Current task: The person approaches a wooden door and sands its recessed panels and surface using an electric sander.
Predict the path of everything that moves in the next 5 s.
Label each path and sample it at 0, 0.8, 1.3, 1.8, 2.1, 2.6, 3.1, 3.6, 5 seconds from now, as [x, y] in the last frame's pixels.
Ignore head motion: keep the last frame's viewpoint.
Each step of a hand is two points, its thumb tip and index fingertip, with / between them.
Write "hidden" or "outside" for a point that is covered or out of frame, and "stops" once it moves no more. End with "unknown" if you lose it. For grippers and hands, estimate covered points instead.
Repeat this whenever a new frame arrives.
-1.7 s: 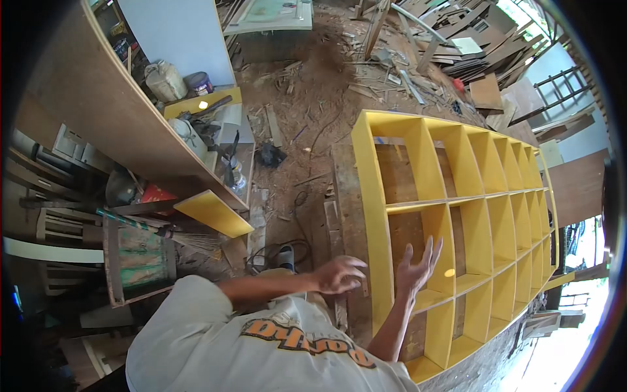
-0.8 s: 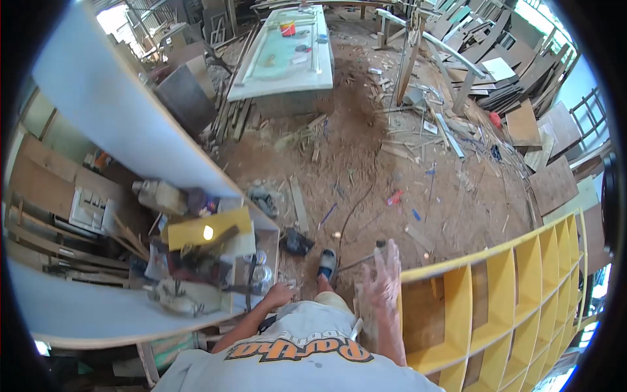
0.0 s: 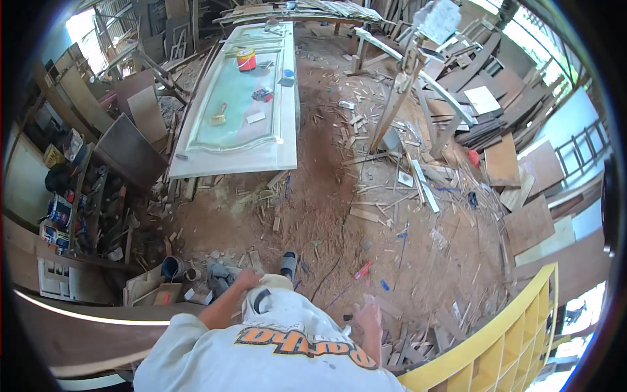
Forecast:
dark blue and white cigarette pack: [262, 94] [262, 94] [262, 94] [262, 94] [264, 93] [274, 82] [283, 92] stops
small red lighter: [268, 98] [268, 98] [268, 98] [268, 98] [270, 93] [272, 84] [285, 93] [278, 70] [282, 70]
left hand: [262, 276]/[257, 277] [295, 144]/[288, 142] [280, 105]/[273, 103] [273, 94]/[269, 93] [266, 94]/[261, 91] [277, 82]/[274, 80] [290, 91]/[286, 90] [277, 67]/[275, 69] [254, 44]/[248, 45]
right hand: [354, 306]/[364, 295] [383, 234]/[386, 232] [389, 139]/[392, 140] [362, 105]/[365, 107] [356, 95]/[358, 96] [350, 92]/[352, 94] [351, 74]/[353, 76] [321, 59]/[320, 60] [325, 38]/[324, 40]

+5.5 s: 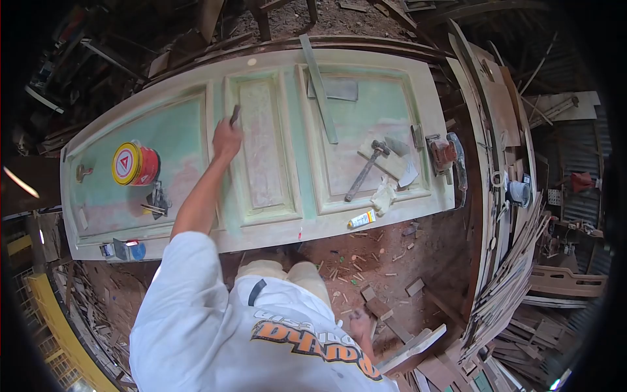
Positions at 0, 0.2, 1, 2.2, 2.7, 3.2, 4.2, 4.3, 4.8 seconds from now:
red and black electric sander: [446, 154] [446, 154] [444, 152] [291, 242] [271, 228] [249, 196] [240, 176] stops
small dark folded sandpaper strip: [235, 115] [187, 168] [182, 236] [154, 236] [155, 237] [155, 238] [150, 230] stops
left hand: [236, 123]/[232, 118] [194, 175]/[183, 167] [183, 244]/[178, 240] [156, 244]/[152, 238] [156, 246]/[152, 239] [157, 244]/[142, 238] [235, 192]/[231, 182] [234, 190]/[232, 181] [232, 190]/[226, 178]
right hand: [350, 314]/[356, 309] [364, 281]/[372, 274] [447, 152]/[451, 149] [305, 249]/[306, 218] [281, 237]/[283, 208] [236, 206]/[255, 181] [218, 192]/[239, 166] stops

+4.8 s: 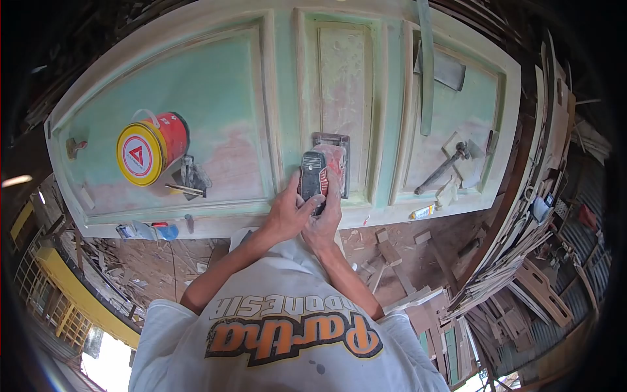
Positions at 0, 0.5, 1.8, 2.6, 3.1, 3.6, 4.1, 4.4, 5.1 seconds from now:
red and black electric sander: [323, 170] [323, 153] [331, 43] [329, 53] [332, 57] [332, 55] [332, 71] [331, 56] [333, 94]
left hand: [319, 198]/[302, 170] [323, 177]/[305, 147] [330, 54]/[321, 41] [320, 67]/[314, 56] [327, 45]/[299, 41] [329, 34]/[301, 27] [326, 54]/[303, 47] [323, 36]/[300, 28] [326, 76]/[305, 65]
right hand: [297, 196]/[331, 169] [299, 176]/[335, 147] [304, 55]/[344, 31] [302, 70]/[340, 42] [305, 82]/[345, 48] [305, 95]/[341, 68] [301, 117]/[338, 87] [300, 98]/[336, 70] [299, 138]/[337, 108]

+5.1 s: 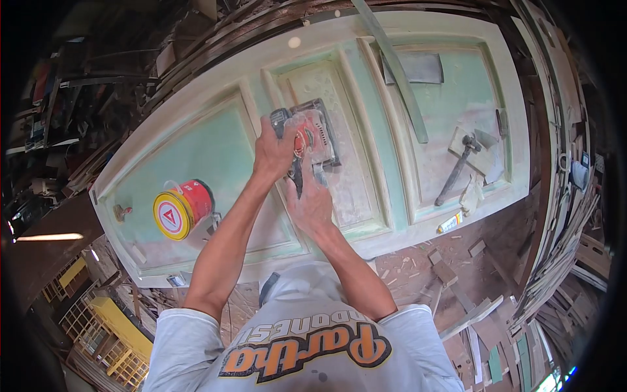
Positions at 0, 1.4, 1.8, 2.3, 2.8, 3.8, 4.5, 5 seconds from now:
red and black electric sander: [305, 136] [337, 223] [322, 179] [294, 111] [301, 121] [337, 218] [335, 209] [333, 193]
left hand: [292, 123]/[277, 119] [324, 212]/[308, 198] [305, 164]/[289, 155] [277, 83]/[262, 86] [279, 97]/[276, 104] [317, 207]/[307, 196] [315, 196]/[305, 189] [314, 177]/[300, 171]
right hand: [287, 183]/[312, 148] [322, 261]/[344, 233] [307, 223]/[328, 191] [277, 151]/[303, 117] [280, 162]/[307, 127] [322, 260]/[343, 232] [319, 253]/[338, 222] [316, 237]/[336, 204]

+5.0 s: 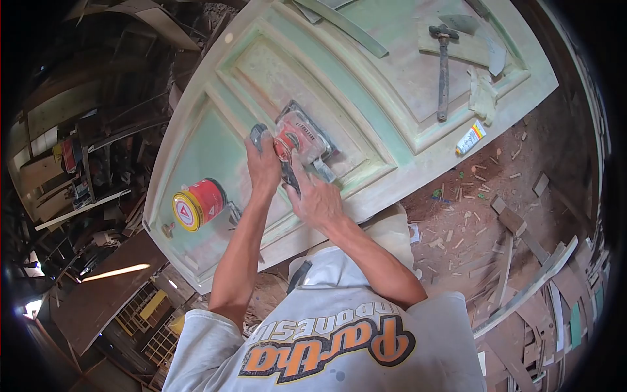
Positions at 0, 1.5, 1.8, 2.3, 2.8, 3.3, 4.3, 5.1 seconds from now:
red and black electric sander: [293, 142] [308, 161] [282, 131] [246, 89] [237, 80] [280, 126] [275, 121] [236, 77]
left hand: [264, 133]/[262, 134] [286, 156]/[279, 155] [258, 123]/[251, 125] [221, 82]/[222, 88] [212, 70]/[217, 79] [253, 121]/[252, 122] [251, 116]/[246, 118] [213, 69]/[216, 77]
right hand: [288, 191]/[295, 151] [311, 213]/[317, 172] [280, 178]/[287, 138] [236, 130]/[245, 93] [225, 116]/[236, 82] [276, 175]/[283, 135] [273, 171]/[279, 130] [223, 112]/[235, 79]

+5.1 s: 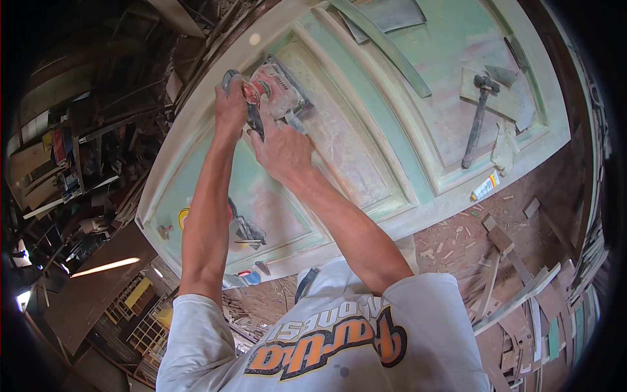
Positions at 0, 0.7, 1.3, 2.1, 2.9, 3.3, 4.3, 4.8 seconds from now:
red and black electric sander: [265, 92] [332, 182] [362, 196] [388, 180] [352, 126] [328, 90] [333, 95] [299, 53]
left hand: [237, 77]/[237, 84] [304, 174]/[297, 167] [354, 180]/[332, 173] [398, 171]/[377, 157] [362, 116]/[345, 108] [333, 72]/[319, 72] [337, 75]/[321, 74] [300, 34]/[289, 42]
right hand: [252, 136]/[267, 97] [326, 233]/[337, 198] [362, 237]/[376, 199] [403, 224]/[403, 200] [367, 172]/[374, 130] [340, 129]/[348, 101] [349, 133]/[354, 106] [311, 84]/[320, 63]

